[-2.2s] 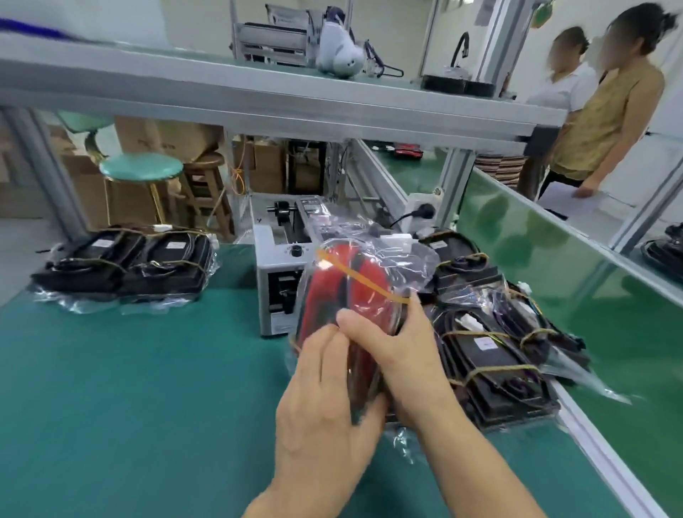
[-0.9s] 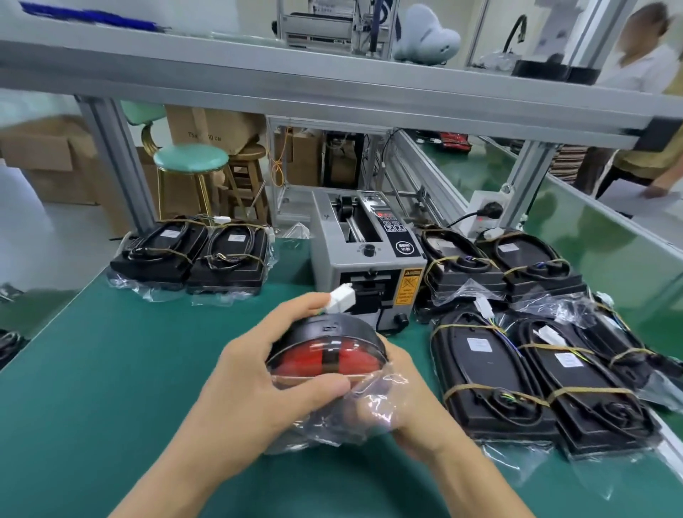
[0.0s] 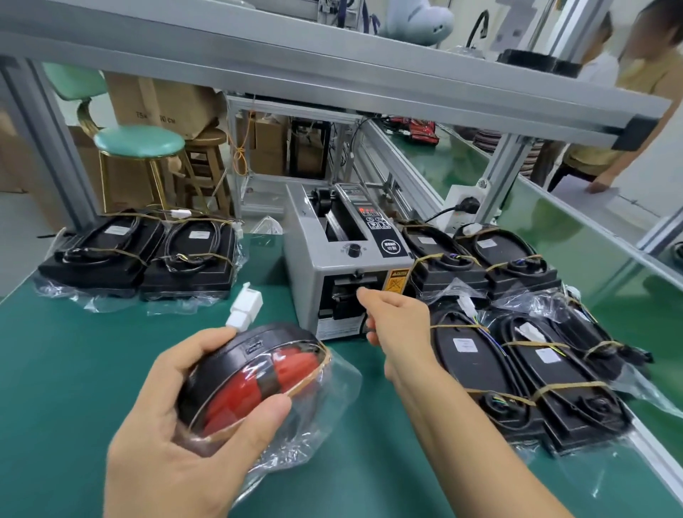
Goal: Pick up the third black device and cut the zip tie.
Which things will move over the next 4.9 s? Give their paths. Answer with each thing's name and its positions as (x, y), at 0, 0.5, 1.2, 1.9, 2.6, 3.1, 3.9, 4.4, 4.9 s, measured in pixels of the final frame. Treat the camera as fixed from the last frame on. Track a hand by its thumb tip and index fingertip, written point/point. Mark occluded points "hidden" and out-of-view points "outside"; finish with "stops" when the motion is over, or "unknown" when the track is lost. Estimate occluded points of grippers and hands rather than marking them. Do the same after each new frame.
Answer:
red and black tail light in plastic wrap: (256, 390) (249, 397) (285, 409) (286, 412) (287, 412) (289, 415) (286, 398) (279, 420) (267, 432)
left hand: (290, 438)/(253, 334) (305, 430)/(249, 342) (340, 428)/(283, 356) (345, 425)/(288, 368) (338, 423)/(284, 369) (337, 419)/(309, 355) (307, 413)/(295, 346) (205, 437)/(213, 385) (236, 457)/(231, 395)
right hand: (357, 289)/(355, 296) (357, 287)/(371, 294) (300, 359)/(311, 375) (288, 375)/(307, 376) (311, 357)/(300, 365) (304, 360)/(301, 379) (318, 328)/(314, 308) (260, 487)/(267, 385) (382, 310)/(376, 324)

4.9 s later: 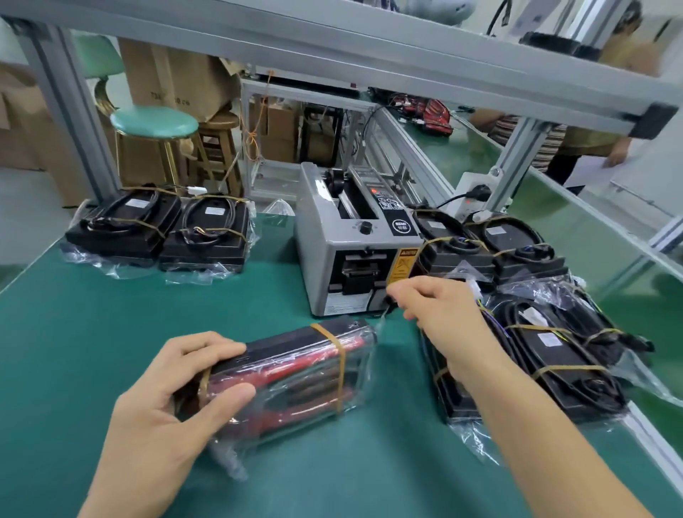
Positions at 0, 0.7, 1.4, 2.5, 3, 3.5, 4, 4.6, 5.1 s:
red and black tail light in plastic wrap: (283, 382) (273, 379) (264, 387) (252, 394) (257, 395) (278, 389) (294, 395) (294, 418) (269, 407)
left hand: (255, 400)/(250, 350) (251, 403)/(250, 353) (273, 411)/(264, 363) (274, 421)/(237, 390) (275, 416)/(271, 384) (276, 417)/(273, 386) (241, 414)/(261, 364) (370, 385)/(362, 356) (347, 370)/(342, 350)
right hand: (391, 285)/(385, 298) (364, 266)/(368, 268) (282, 354)/(284, 373) (265, 373)/(262, 390) (273, 377)/(271, 395) (287, 342)/(305, 334) (349, 405)/(344, 357) (368, 417)/(356, 413) (376, 273)/(372, 275)

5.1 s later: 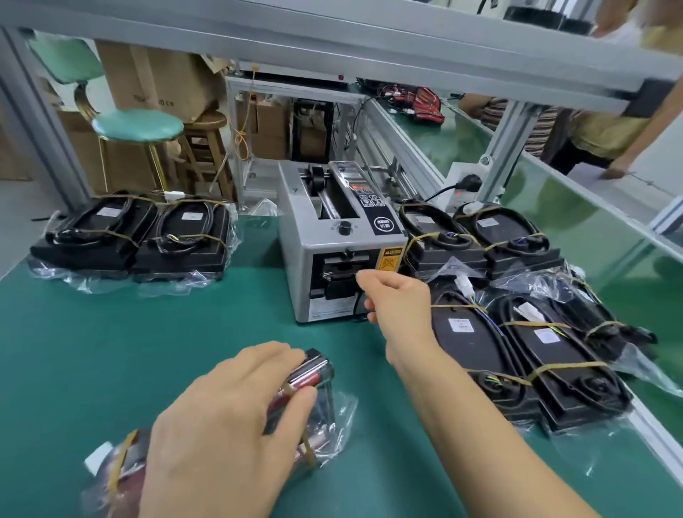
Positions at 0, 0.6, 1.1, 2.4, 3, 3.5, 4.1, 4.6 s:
red and black tail light in plastic wrap: (229, 438) (215, 442) (215, 460) (205, 487) (201, 493) (211, 492) (230, 475) (233, 401)
left hand: (315, 392)/(316, 365) (317, 409)/(317, 372) (316, 418)/(308, 364) (327, 458)/(307, 402) (319, 446)/(321, 405) (319, 448)/(313, 428) (332, 463)/(342, 386) (154, 481)/(209, 355)
right hand: (357, 276)/(352, 278) (357, 267)/(364, 273) (318, 368)/(315, 375) (315, 384)/(315, 391) (317, 386)/(324, 405) (345, 359)/(359, 337) (340, 379)/(316, 376) (292, 411)/(266, 330)

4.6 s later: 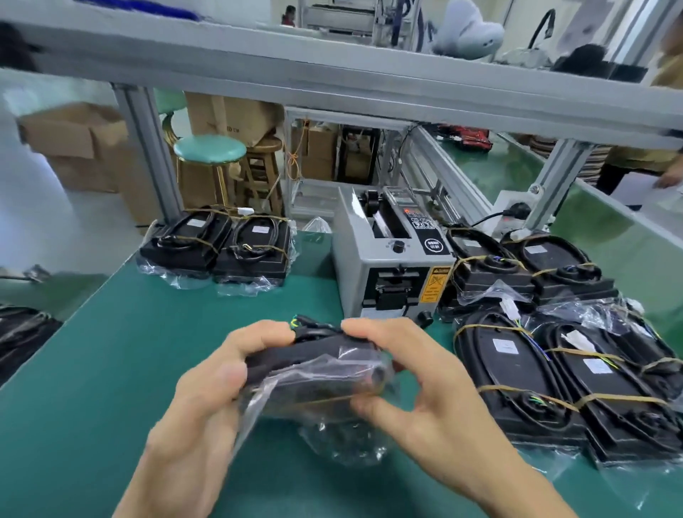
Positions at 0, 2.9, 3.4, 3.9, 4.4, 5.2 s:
red and black tail light in plastic wrap: (315, 376) (335, 368) (341, 368) (346, 373) (280, 371) (305, 382)
left hand: (275, 415)/(298, 338) (379, 375)/(341, 327) (367, 365)/(337, 347) (374, 362)/(359, 354) (296, 369)/(287, 335) (302, 391)/(290, 347)
right hand: (354, 396)/(339, 324) (357, 352)/(354, 359) (364, 355)/(355, 358) (370, 362)/(373, 342) (327, 434)/(333, 335) (309, 381)/(309, 363)

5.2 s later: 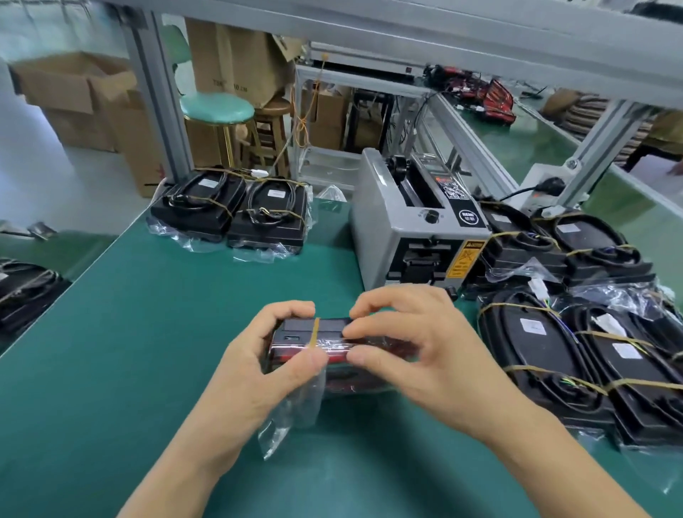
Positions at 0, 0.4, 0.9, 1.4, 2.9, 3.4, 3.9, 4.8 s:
red and black tail light in plastic wrap: (339, 352) (347, 344) (345, 345) (351, 340) (348, 372) (355, 358) (376, 369) (378, 372)
left hand: (337, 362)/(322, 315) (304, 369)/(296, 308) (299, 364)/(288, 310) (334, 389)/(320, 329) (358, 394)/(341, 368) (320, 387)/(317, 350) (400, 349)/(392, 362) (410, 339)/(404, 371)
right hand: (345, 352)/(343, 333) (427, 294)/(417, 287) (427, 253)/(430, 256) (434, 259)/(438, 264) (352, 370)/(353, 352) (381, 363)/(383, 297) (408, 376)/(403, 331) (390, 394)/(396, 344)

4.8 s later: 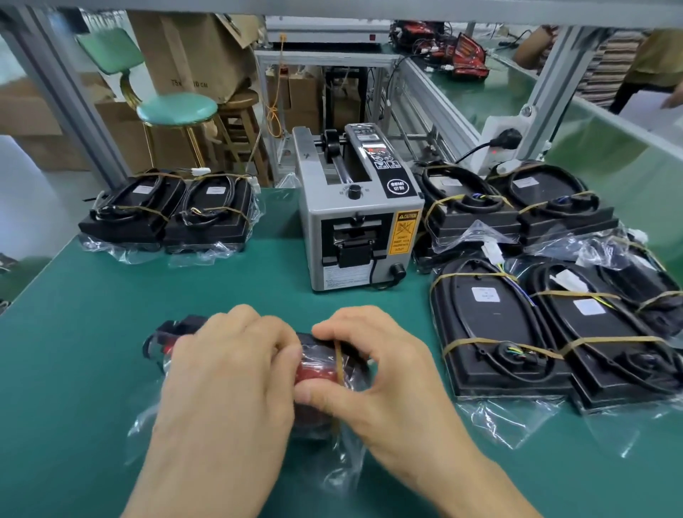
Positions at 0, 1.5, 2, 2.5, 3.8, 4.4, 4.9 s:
red and black tail light in plastic wrap: (272, 374) (247, 378) (237, 380) (241, 385) (241, 391) (233, 387) (260, 355)
left hand: (302, 334)/(302, 369) (287, 402)/(282, 344) (291, 395)/(291, 356) (305, 395)/(272, 364) (297, 391)/(289, 380) (254, 367)/(267, 288) (268, 433)/(204, 322)
right hand: (287, 396)/(303, 339) (366, 234)/(365, 237) (366, 239)/(376, 246) (282, 341)/(287, 334) (296, 329)/(322, 311) (295, 383)/(312, 307) (283, 423)/(326, 262)

